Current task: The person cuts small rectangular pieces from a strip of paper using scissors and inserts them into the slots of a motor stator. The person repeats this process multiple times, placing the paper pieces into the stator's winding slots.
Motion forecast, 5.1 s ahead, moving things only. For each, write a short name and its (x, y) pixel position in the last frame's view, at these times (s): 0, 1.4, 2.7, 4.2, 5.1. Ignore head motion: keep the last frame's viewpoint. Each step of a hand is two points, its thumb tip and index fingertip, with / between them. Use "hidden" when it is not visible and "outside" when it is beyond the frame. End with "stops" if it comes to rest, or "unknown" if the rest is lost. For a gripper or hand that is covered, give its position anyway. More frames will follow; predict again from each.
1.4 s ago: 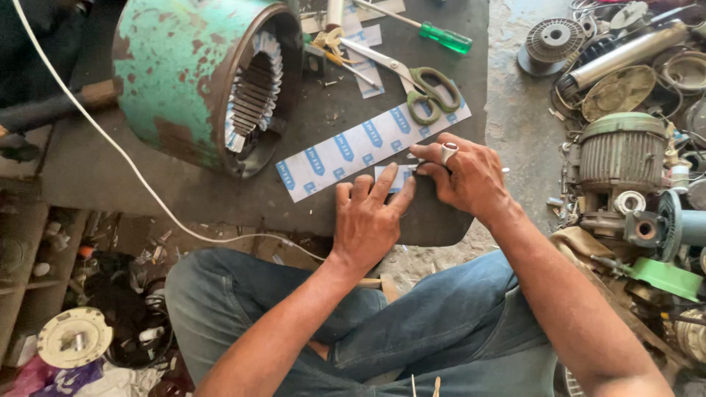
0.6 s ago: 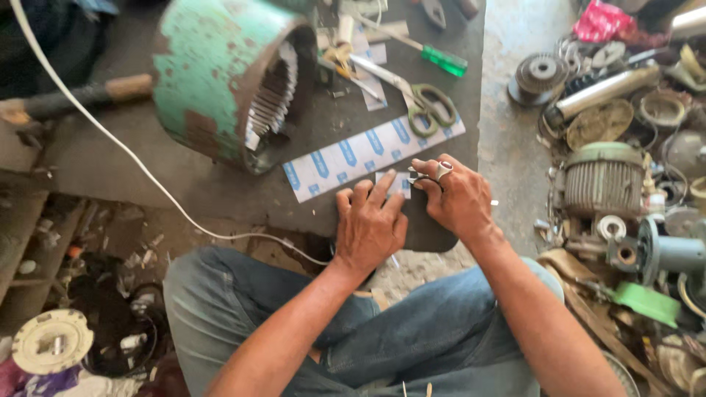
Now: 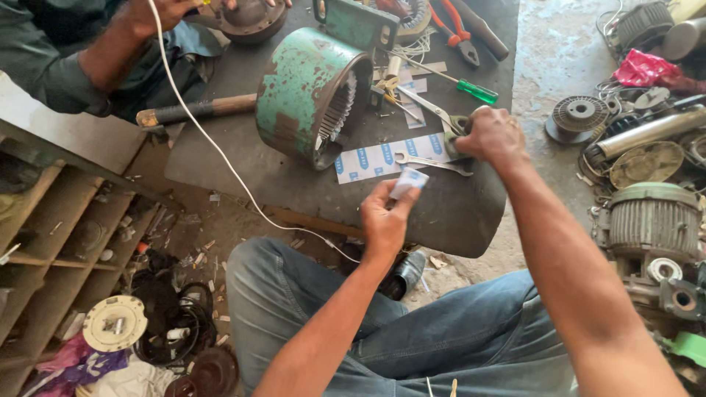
green-handled scissors: (446, 119) (447, 231) (446, 233) (465, 131) (465, 131)
green motor stator: (314, 97) (314, 97) (314, 97) (314, 97) (336, 99)
small white and blue paper piece: (409, 183) (405, 184) (417, 226) (404, 204) (393, 179)
left hand: (417, 188)/(412, 182) (424, 198)/(416, 182) (417, 208)/(422, 201) (389, 200)/(389, 195) (359, 99)/(328, 57)
right hand: (468, 139)/(476, 129) (443, 259)/(460, 257) (447, 257)/(461, 249) (409, 221)/(399, 185) (393, 187)/(396, 171)

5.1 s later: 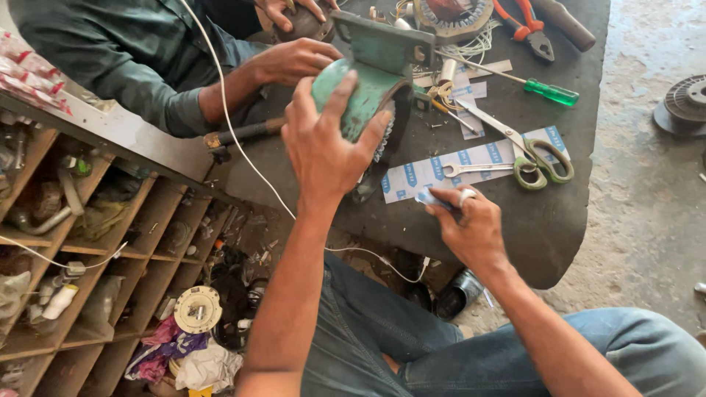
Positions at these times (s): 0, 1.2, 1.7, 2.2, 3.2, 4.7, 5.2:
green motor stator: (362, 116) (330, 157) (329, 159) (327, 162) (334, 165) (368, 147) (380, 145)
small white and blue paper piece: (428, 197) (383, 181) (389, 194) (380, 184) hidden (327, 168) (335, 165)
left hand: (386, 119)/(350, 75) (350, 201)/(311, 158) (346, 205)/(309, 163) (343, 206)/(307, 163) (343, 211)/(299, 167) (341, 202)/(325, 169) (330, 169)/(337, 169)
right hand: (428, 206)/(431, 188) (380, 195)/(386, 183) (379, 185)/(380, 179) (383, 179)/(380, 175) (388, 190)/(391, 166) (380, 180)/(382, 143) (400, 177)/(398, 144)

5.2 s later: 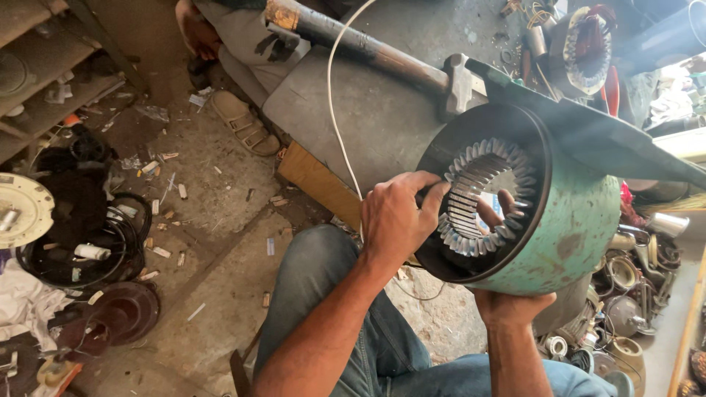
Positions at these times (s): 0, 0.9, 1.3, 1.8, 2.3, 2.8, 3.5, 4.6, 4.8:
green-handled scissors: (551, 235) (551, 235) (551, 235) (551, 235) (551, 235) (551, 235) (551, 235) (551, 235) (534, 235)
green motor stator: (516, 196) (515, 200) (518, 198) (503, 191) (500, 167) (488, 156) (478, 151) (492, 169) (492, 169)
left hand: (445, 182)/(438, 181) (451, 185)/(436, 179) (450, 181)/(439, 182) (505, 282)/(475, 194) (463, 145)/(431, 161) (457, 106)/(444, 107) (450, 103)/(436, 123) (455, 299)/(462, 276) (455, 279)/(455, 238)
right hand: (542, 252)/(518, 201) (537, 250)/(510, 199) (540, 250)/(513, 198) (518, 255)/(503, 218) (437, 266)/(461, 247) (444, 270)/(457, 255) (445, 277)/(462, 256) outside/(539, 387) (550, 280)/(559, 267)

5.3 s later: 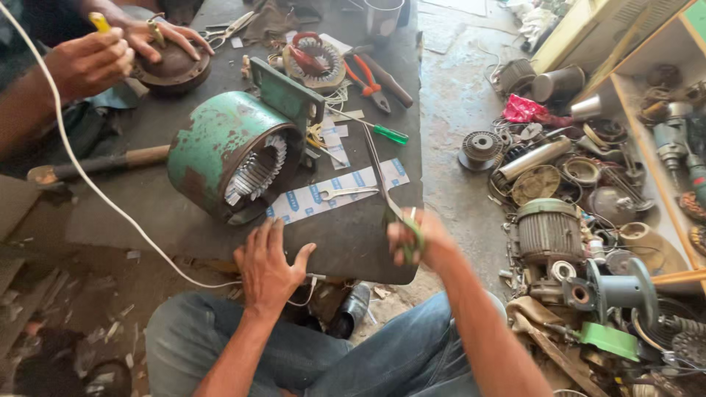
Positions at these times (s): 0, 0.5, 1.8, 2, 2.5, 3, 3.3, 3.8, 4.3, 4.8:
green-handled scissors: (387, 201) (319, 260) (315, 261) (311, 265) (321, 267) (320, 264) (309, 271) (311, 289) stops
long white and blue paper strip: (338, 191) (338, 191) (337, 181) (340, 185) (342, 192) (329, 196) (331, 198) (319, 203) stops
left hand: (309, 248)/(279, 223) (273, 232)/(273, 217) (279, 222)/(271, 205) (279, 228)/(279, 216) (276, 232)/(281, 220) (276, 247)/(276, 235) (280, 238)/(259, 234) (259, 245)/(253, 236) (266, 246)/(258, 239) (265, 244)/(258, 238)
right hand: (396, 221)/(398, 233) (330, 265)/(318, 287) (314, 285)/(318, 294) (311, 287)/(313, 296) (319, 290)/(326, 297) (315, 288)/(325, 295) (306, 301)/(319, 307) (312, 319)/(320, 321) stops

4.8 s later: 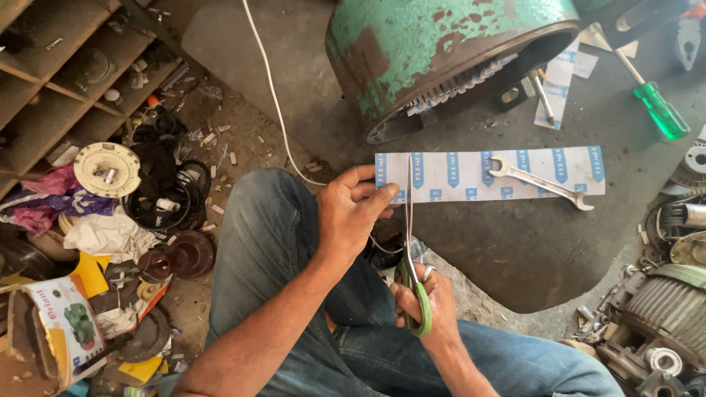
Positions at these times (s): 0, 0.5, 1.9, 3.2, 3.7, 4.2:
green-handled scissors: (409, 251) (406, 255) (490, 280) (506, 274) (576, 210) (617, 147)
long white and blue paper strip: (490, 174) (487, 175) (522, 186) stops
small white and blue paper piece: hidden (388, 178) (506, 229) (518, 276) (480, 252) (468, 264)
left hand: (395, 187)/(388, 172) (393, 186)/(387, 170) (516, 262)/(507, 222) (534, 261)/(541, 238) (491, 243)/(486, 208) (478, 289)/(485, 253)
right hand: (393, 286)/(399, 290) (391, 283)/(396, 288) (463, 325)/(488, 345) (488, 315)/(506, 336) (539, 250)/(567, 252) (527, 275)/(487, 254)

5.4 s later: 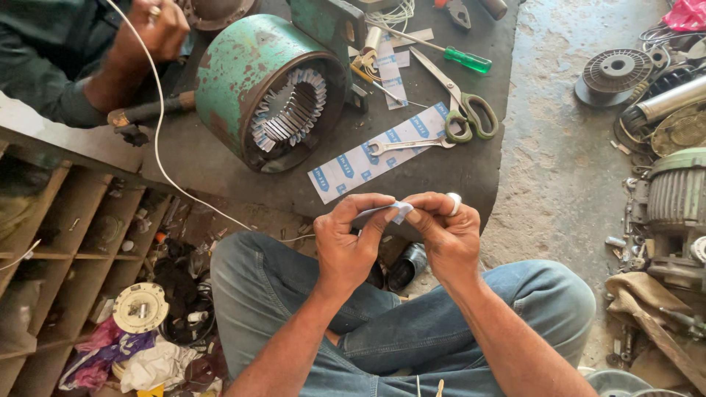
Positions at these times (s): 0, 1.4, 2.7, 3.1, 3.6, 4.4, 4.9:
small white and blue paper piece: (395, 212) (389, 209) (382, 198) (386, 200) (382, 229) (383, 217) (389, 216)
left hand: (393, 209)/(389, 198) (395, 213)/(390, 205) (386, 204)/(380, 198) (393, 207)/(387, 200) (383, 238)/(370, 231) (382, 215)/(380, 203) (384, 219)/(388, 204)
right hand: (410, 213)/(406, 207) (415, 214)/(435, 182) (408, 214)/(421, 174) (407, 213)/(428, 188) (392, 230)/(389, 213) (400, 218)/(394, 212) (408, 210)/(404, 204)

